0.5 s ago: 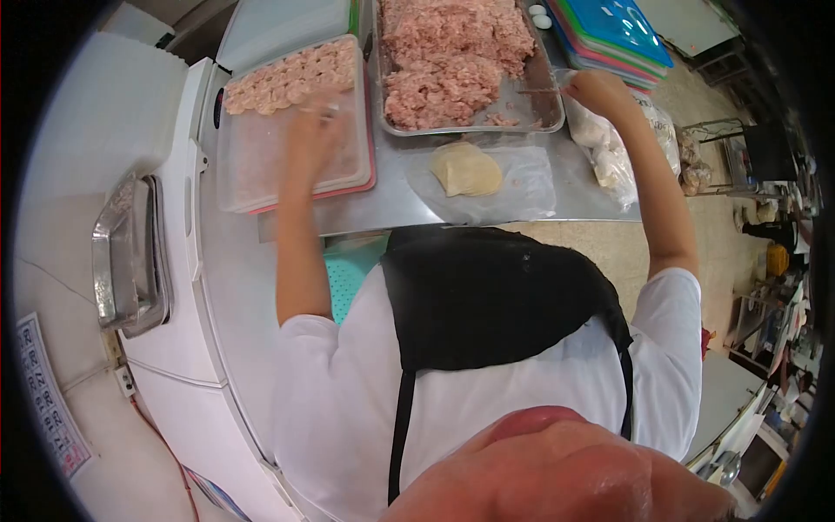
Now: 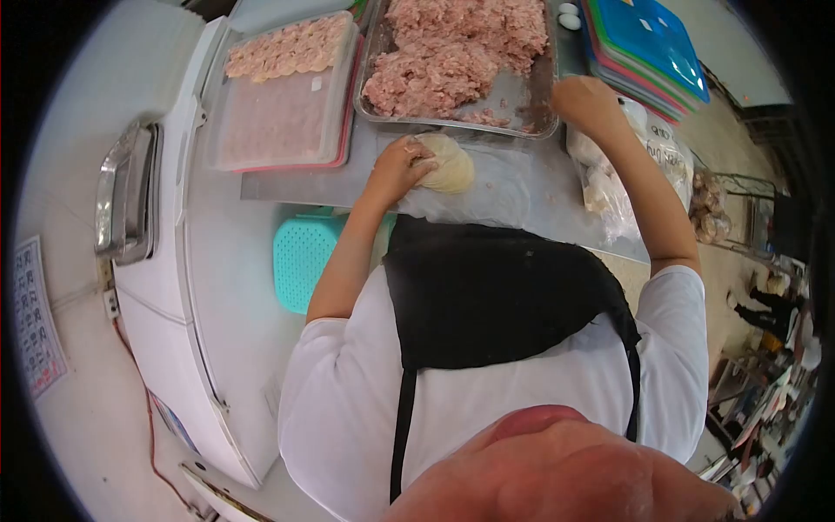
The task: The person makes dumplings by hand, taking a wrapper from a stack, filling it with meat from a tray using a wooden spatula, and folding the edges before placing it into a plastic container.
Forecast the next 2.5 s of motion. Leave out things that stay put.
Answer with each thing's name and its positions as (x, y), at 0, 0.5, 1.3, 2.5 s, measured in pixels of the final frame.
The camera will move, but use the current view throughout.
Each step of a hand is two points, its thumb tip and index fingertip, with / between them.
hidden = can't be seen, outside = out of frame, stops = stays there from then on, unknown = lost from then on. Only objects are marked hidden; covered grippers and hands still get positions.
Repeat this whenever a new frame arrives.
wooden spatula: (536, 90) (483, 119) (446, 77) (455, 72)
round dumpling wrapper: (440, 159) (398, 111) (385, 66) (410, 71)
left hand: (433, 166)/(429, 158) (387, 102)/(395, 91) (329, 50)/(383, 39) (427, 88)/(422, 66)
right hand: (561, 102)/(567, 102) (502, 128)/(510, 126) (483, 94)/(485, 82) (499, 88)/(493, 72)

